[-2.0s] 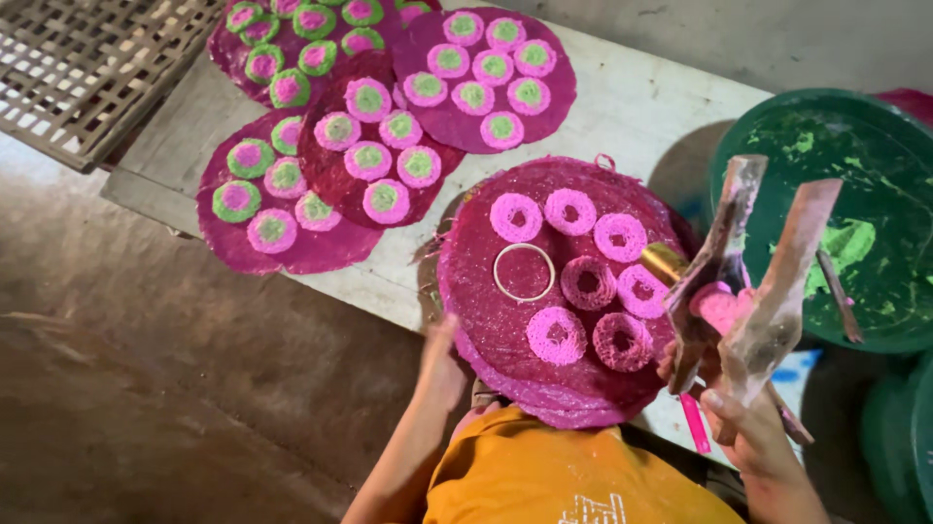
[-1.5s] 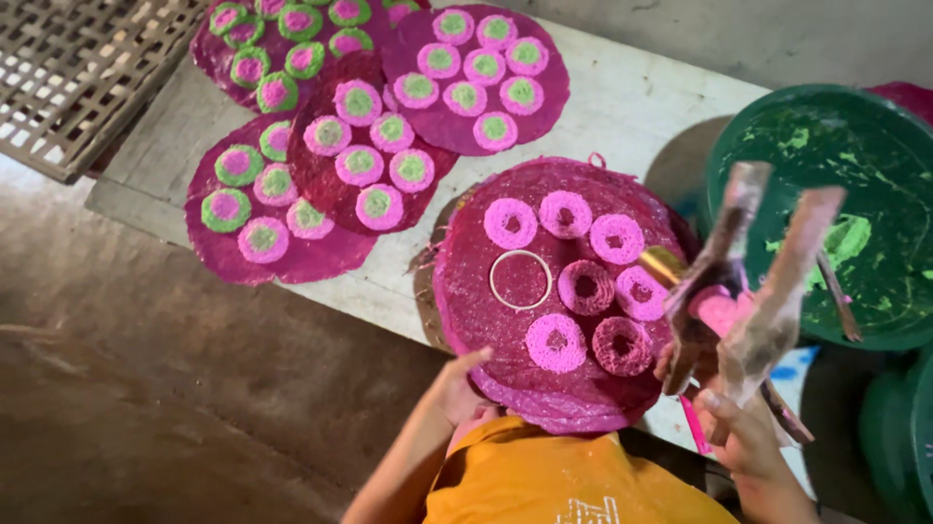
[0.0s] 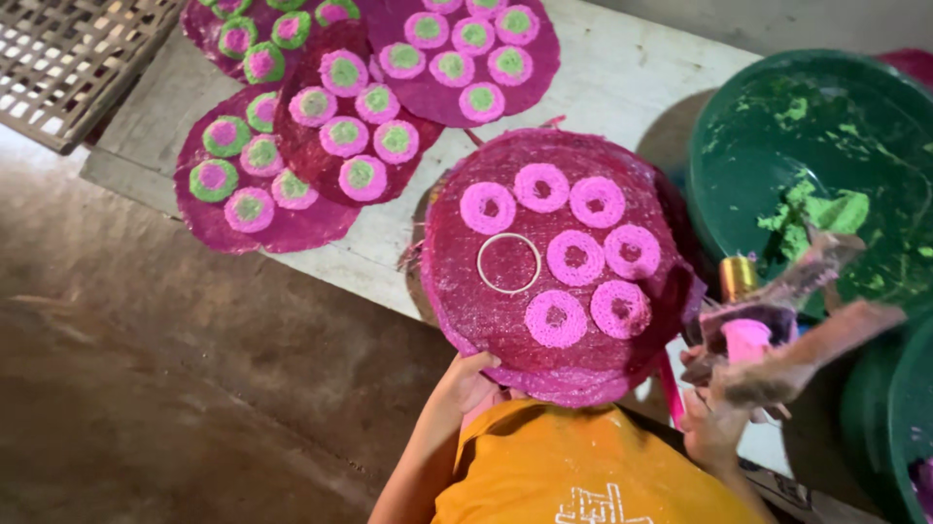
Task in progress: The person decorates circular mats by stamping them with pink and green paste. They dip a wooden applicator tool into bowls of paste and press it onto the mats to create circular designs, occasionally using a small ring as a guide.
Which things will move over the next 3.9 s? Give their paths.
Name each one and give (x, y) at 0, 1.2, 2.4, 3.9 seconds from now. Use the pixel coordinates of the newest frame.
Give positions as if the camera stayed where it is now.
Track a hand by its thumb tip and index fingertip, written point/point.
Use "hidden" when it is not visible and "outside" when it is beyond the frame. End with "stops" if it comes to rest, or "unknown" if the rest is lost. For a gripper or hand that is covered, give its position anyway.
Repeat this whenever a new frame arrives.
wooden press with pink paste: (758, 342) (530, 293) (483, 215) (686, 263)
small guide ring: (509, 262) (509, 262) (509, 262) (480, 268)
round magenta mat with pink rings: (557, 262) (536, 266) stops
left hand: (495, 360)/(514, 332) (377, 185)/(467, 148) (365, 141)/(387, 152) (467, 306)/(451, 214)
right hand: (686, 391)/(697, 356) (618, 315)/(588, 335) (514, 229)/(545, 264) (745, 325)/(642, 305)

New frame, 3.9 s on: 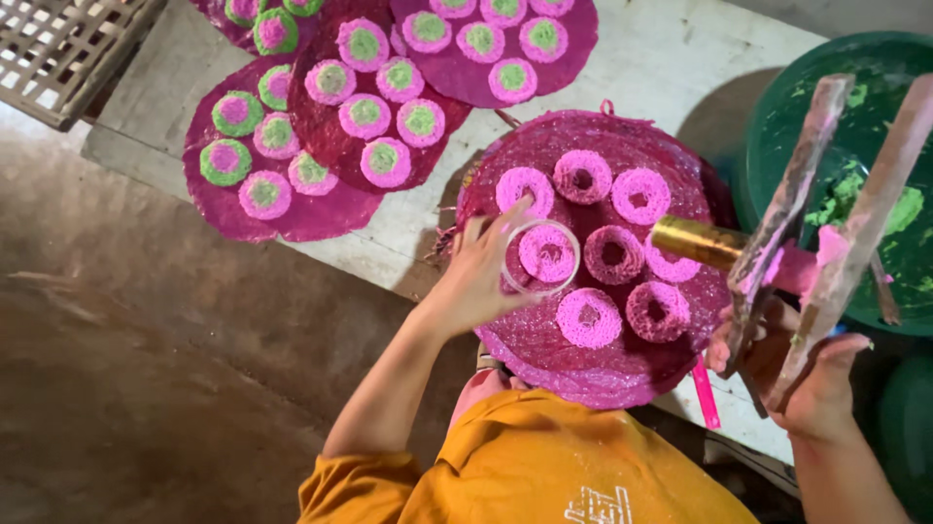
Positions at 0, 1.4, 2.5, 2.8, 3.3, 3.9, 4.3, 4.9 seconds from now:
wooden press with pink paste: (795, 265) (539, 303) (563, 268) (588, 248) (659, 261) (702, 266) (719, 278) outside
small guide ring: (541, 259) (522, 304) (522, 304) (522, 304) (522, 304) (526, 306) (524, 306) (431, 288)
left hand: (536, 304)/(524, 204) (396, 255)/(429, 267) (425, 224)/(479, 223) (494, 293)/(489, 251) (493, 344)/(494, 306) (506, 329)/(512, 321) (521, 348)/(499, 282) (461, 308)/(402, 256)
right hand: (874, 340)/(732, 306) (579, 295)/(603, 319) (598, 272)/(608, 273) (627, 257)/(628, 264) (705, 294)/(651, 285) (744, 318)/(682, 304) (755, 328)/(687, 310) (920, 518)/(885, 476)

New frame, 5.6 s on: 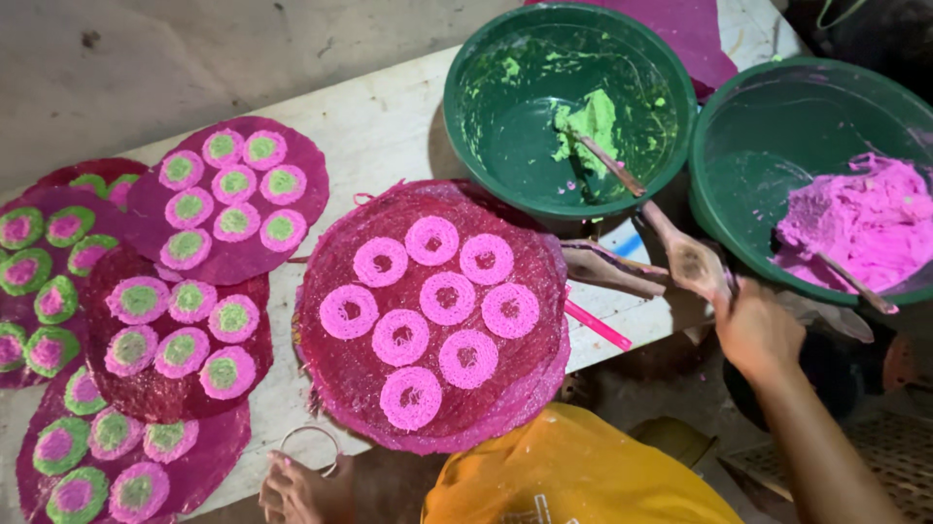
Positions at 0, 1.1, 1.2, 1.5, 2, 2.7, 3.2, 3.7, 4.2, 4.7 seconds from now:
wooden press with pink paste: (694, 265) (673, 294) stops
wooden press with green paste: (605, 266) (605, 266) (583, 262) (596, 249) (439, 325) (375, 382) (373, 349) (381, 301) (500, 459) (286, 412)
small guide ring: (309, 453) (300, 453) (301, 451) (298, 451) (290, 474) stops
left hand: (343, 457)/(272, 453) (336, 421)/(310, 401) (343, 421)/(317, 399) (335, 419)/(322, 397) (283, 358)/(298, 302) (237, 410)/(273, 419) (296, 403)/(287, 369) (363, 420)/(315, 380) (403, 487)/(432, 418) (399, 419)/(449, 357)
right hand: (717, 295)/(741, 290) (620, 285)/(632, 238) (609, 289)/(614, 239) (626, 281)/(633, 244) (510, 292)/(504, 321) (398, 358)/(437, 357) (408, 327)/(444, 336) (436, 303)/(448, 314) (579, 445)/(560, 382) (666, 365)/(649, 330)

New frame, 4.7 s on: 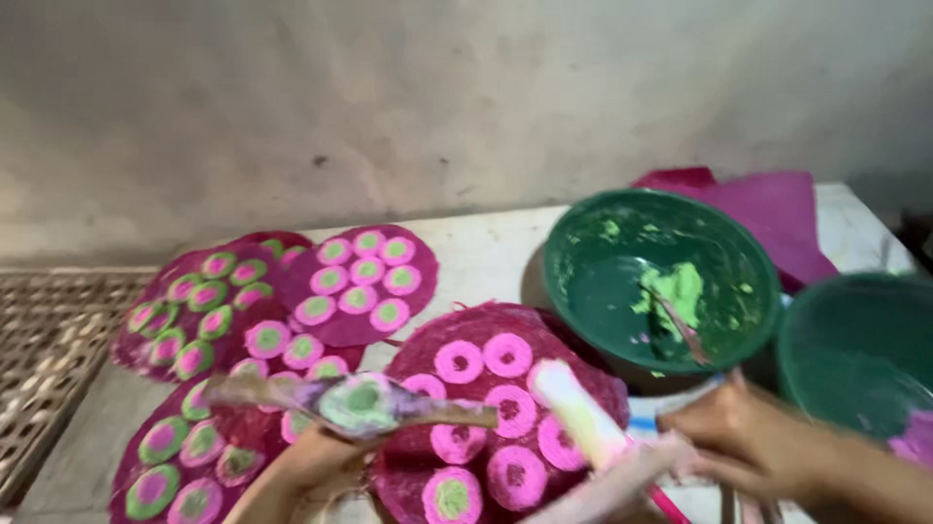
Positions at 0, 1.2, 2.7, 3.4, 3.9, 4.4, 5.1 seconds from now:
wooden press with green paste: (362, 405) (549, 299) (564, 326) (470, 308) (480, 318) (480, 381) (412, 431)
wooden spatula with green paste: (681, 329) (664, 309) (697, 299) (566, 363) (566, 366) (591, 360) (482, 394)
left hand: (435, 446)/(488, 415) (576, 291)/(547, 270) (581, 335)/(572, 301) (480, 305)/(462, 280) (491, 313)/(466, 276) (507, 389)/(486, 339) (429, 434)/(420, 396)
right hand: (670, 474)/(663, 443) (674, 314)/(676, 314) (690, 329)/(622, 318) (587, 383)/(568, 350) (589, 386)/(579, 361) (542, 388)/(525, 373) (460, 432)/(449, 422)

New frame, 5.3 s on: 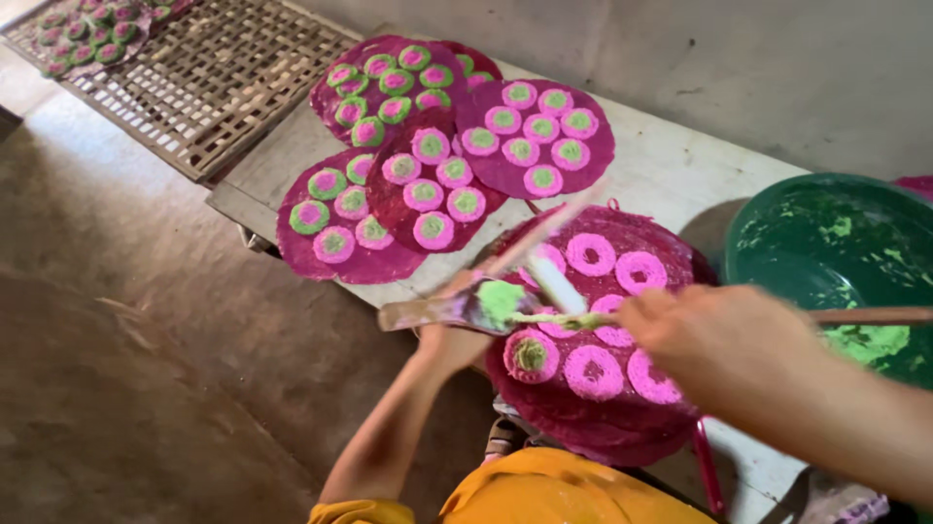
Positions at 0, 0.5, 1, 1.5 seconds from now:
wooden press with green paste: (488, 301) (434, 265) (478, 265) (519, 235)
wooden spatula with green paste: (714, 317) (649, 287) (604, 283) (590, 326)
left hand: (513, 311)/(519, 276) (466, 279)/(468, 254) (494, 253)/(498, 220) (528, 241)/(528, 213)
right hand: (665, 345)/(644, 328) (623, 304)/(583, 271) (549, 285)/(528, 258) (586, 341)/(587, 305)

